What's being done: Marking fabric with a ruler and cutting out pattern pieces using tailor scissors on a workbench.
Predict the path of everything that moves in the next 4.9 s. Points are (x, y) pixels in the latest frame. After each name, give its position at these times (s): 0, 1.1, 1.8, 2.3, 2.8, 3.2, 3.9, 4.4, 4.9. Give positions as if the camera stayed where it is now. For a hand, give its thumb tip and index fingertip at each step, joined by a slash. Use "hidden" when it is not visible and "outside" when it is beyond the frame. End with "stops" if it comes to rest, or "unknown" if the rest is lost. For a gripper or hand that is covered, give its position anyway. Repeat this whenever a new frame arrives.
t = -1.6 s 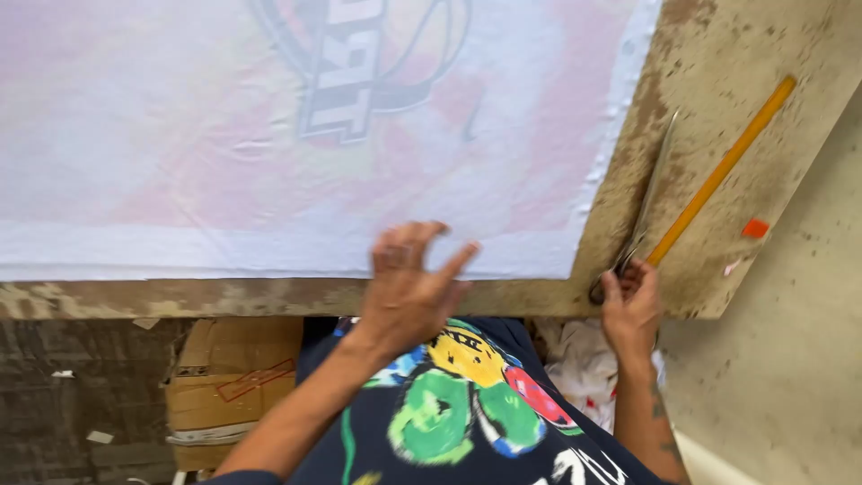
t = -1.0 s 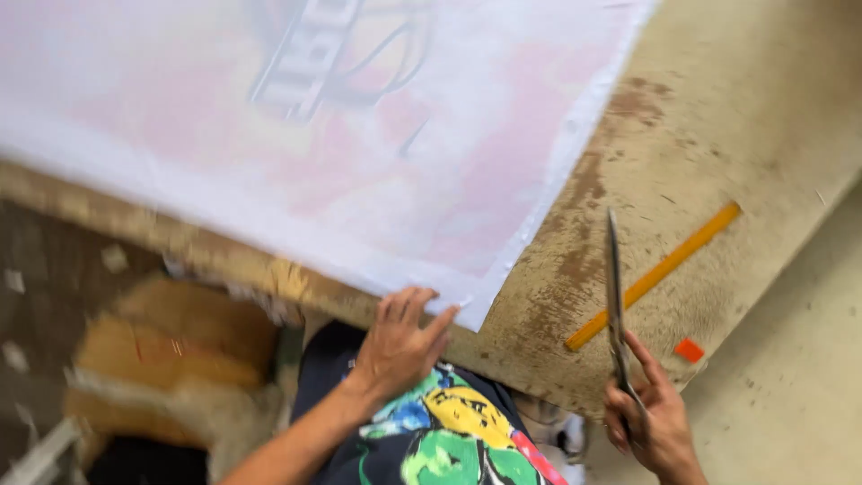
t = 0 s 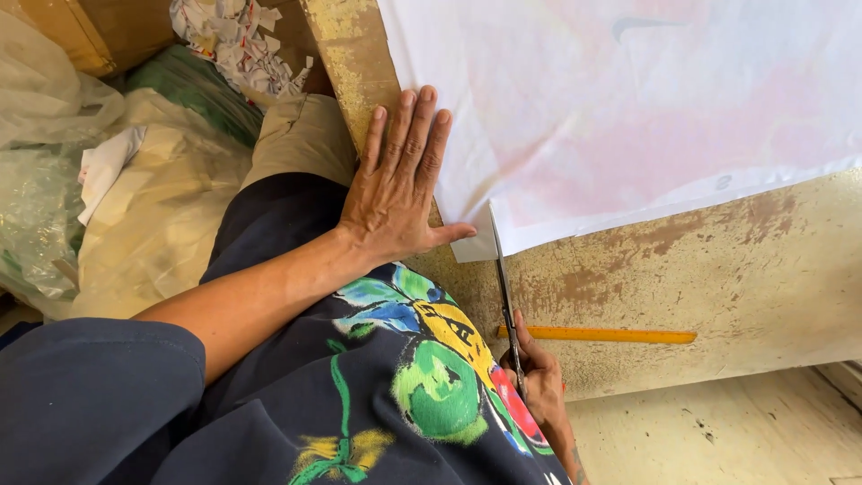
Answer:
tailor scissors: (506, 299) (497, 224) (484, 164) (467, 82) outside outside outside outside outside
left hand: (486, 234)/(444, 114) (481, 232)/(446, 109) (470, 74)/outside (459, 74)/outside (452, 48)/outside outside outside outside outside
right hand: (505, 361)/(514, 313) (477, 297)/(507, 239) (470, 248)/(493, 181) (434, 176)/(481, 111) (410, 84)/(460, 16) (406, 29)/outside outside outside outside

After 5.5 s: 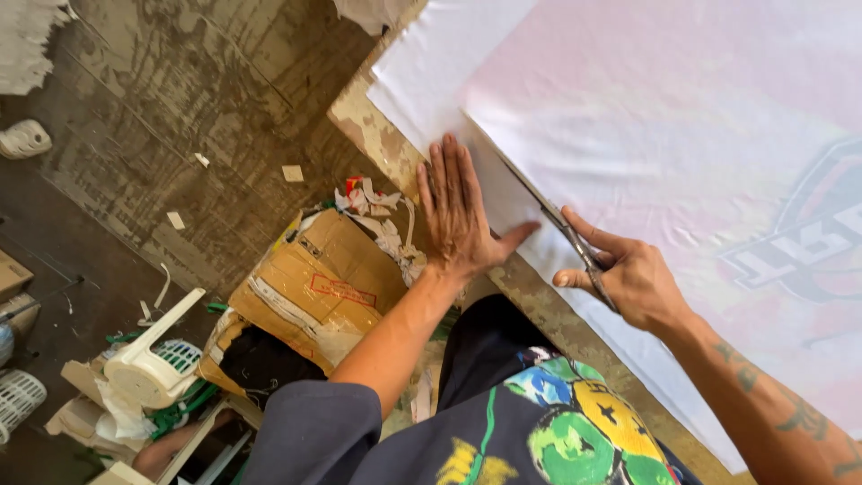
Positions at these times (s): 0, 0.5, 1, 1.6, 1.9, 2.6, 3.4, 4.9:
tailor scissors: (554, 218) (507, 162) (473, 141) (435, 255) (405, 266) (400, 149) (440, 89) outside
long white fabric strip: hidden hidden (556, 285) (538, 326) (597, 358) hidden hidden hidden
left hand: (544, 226)/(464, 146) (533, 221)/(464, 146) (528, 220)/(463, 155) (399, 283)/(393, 236) (431, 32)/outside (462, 49)/outside (452, 58)/outside outside
right hand: (555, 282)/(568, 217) (510, 232)/(525, 174) (485, 204)/(505, 154) (422, 308)/(452, 256) (367, 313)/(410, 287) (345, 178)/(404, 174) (382, 119)/(446, 121) outside

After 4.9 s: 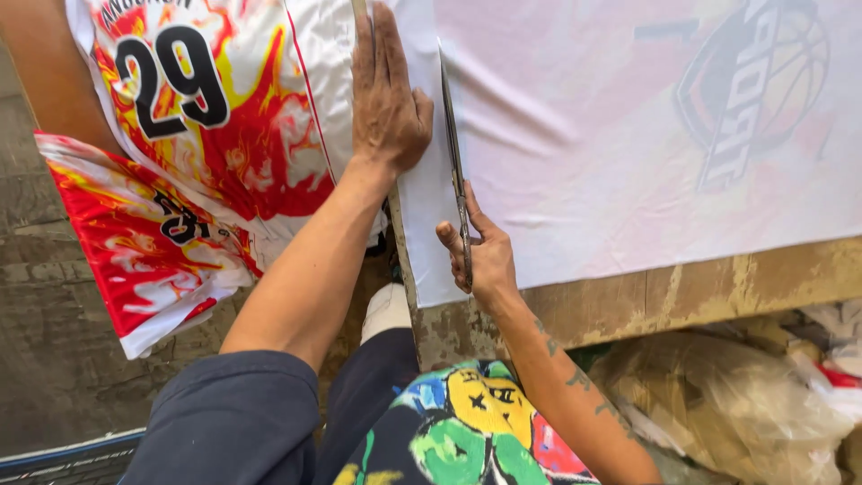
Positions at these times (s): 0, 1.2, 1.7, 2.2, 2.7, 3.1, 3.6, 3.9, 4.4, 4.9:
tailor scissors: (458, 182) outside outside outside outside outside outside stops
printed jersey fabric panel: (646, 135) (646, 135) (646, 135) (646, 135) (646, 135) (646, 135) (744, 179) (753, 174) (784, 268) (753, 249)
left hand: (410, 91)/(381, 18) (419, 97)/(383, 17) (418, 99)/(390, 17) outside (485, 275)/(477, 268) (451, 369)/(444, 370) (473, 289)/(477, 288) (470, 330)/(460, 325) (453, 305)/(449, 307) (494, 235)/(468, 220)
right hand: (440, 222)/(467, 183) (423, 50)/(441, 41) outside (797, 308)/(834, 289) outside outside outside outside outside outside

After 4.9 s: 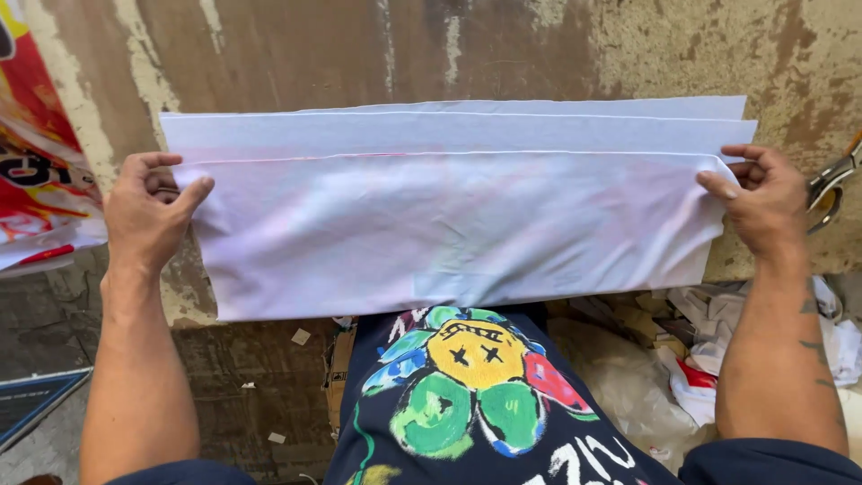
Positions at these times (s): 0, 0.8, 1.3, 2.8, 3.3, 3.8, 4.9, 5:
printed jersey fabric panel: (465, 209) (463, 149) (460, 150) (470, 154) (459, 156) (462, 140) (433, 146) (440, 142)
left hand: (209, 181)/(177, 162) (158, 197)/(104, 172) (156, 149)/(116, 117) (151, 129)/(116, 101) (143, 130)/(102, 101) (154, 123)/(115, 94) unknown

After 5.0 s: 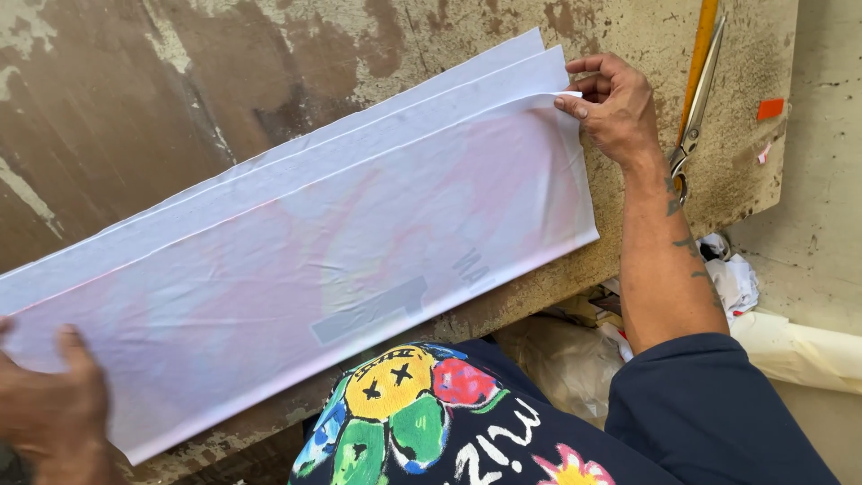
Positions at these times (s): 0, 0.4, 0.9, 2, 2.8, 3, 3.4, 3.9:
printed jersey fabric panel: (323, 249) (369, 226) (453, 205) (476, 193) (465, 188) (438, 203) (350, 218) (262, 202)
right hand: (552, 102)/(569, 68) (552, 113)/(563, 82) (598, 228)/(604, 216) (576, 241)/(592, 238) (604, 203)/(622, 193) (547, 165)/(554, 134) (469, 186)/(482, 104) (461, 211)/(490, 154)

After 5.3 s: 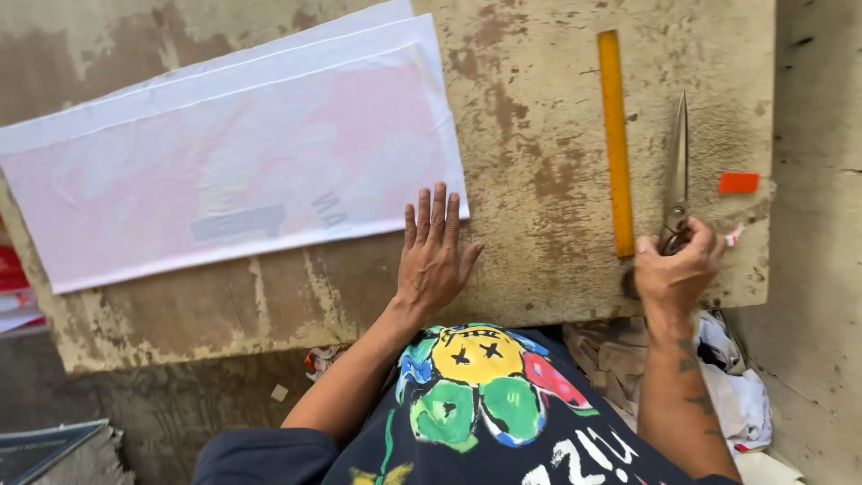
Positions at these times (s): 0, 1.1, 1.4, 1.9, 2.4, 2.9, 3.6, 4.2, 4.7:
yellow ruler: (616, 143) (598, 150) (429, 210) (415, 213) (414, 213) (417, 213) (414, 213) (397, 214) (410, 173)
orange tailor's chalk: (738, 182) (738, 182) (738, 182) (707, 190) (678, 198) (491, 191) (428, 149) (515, 244) (523, 151)
left hand: (487, 245)/(462, 196) (411, 49)/(404, 4) (402, 202)/(393, 159) (429, 229)/(416, 177) (431, 241)/(417, 181) (434, 238)/(419, 178) (430, 238)/(419, 176) (429, 268)/(441, 265) (433, 207)/(423, 177)
right hand: (654, 242)/(691, 222) (582, 218)/(598, 210) (434, 281)/(453, 256) (725, 199)/(726, 157) (674, 188)/(696, 187) (483, 198)/(480, 182) (425, 143)/(431, 147) (512, 240)/(518, 235) (525, 142)/(530, 147)

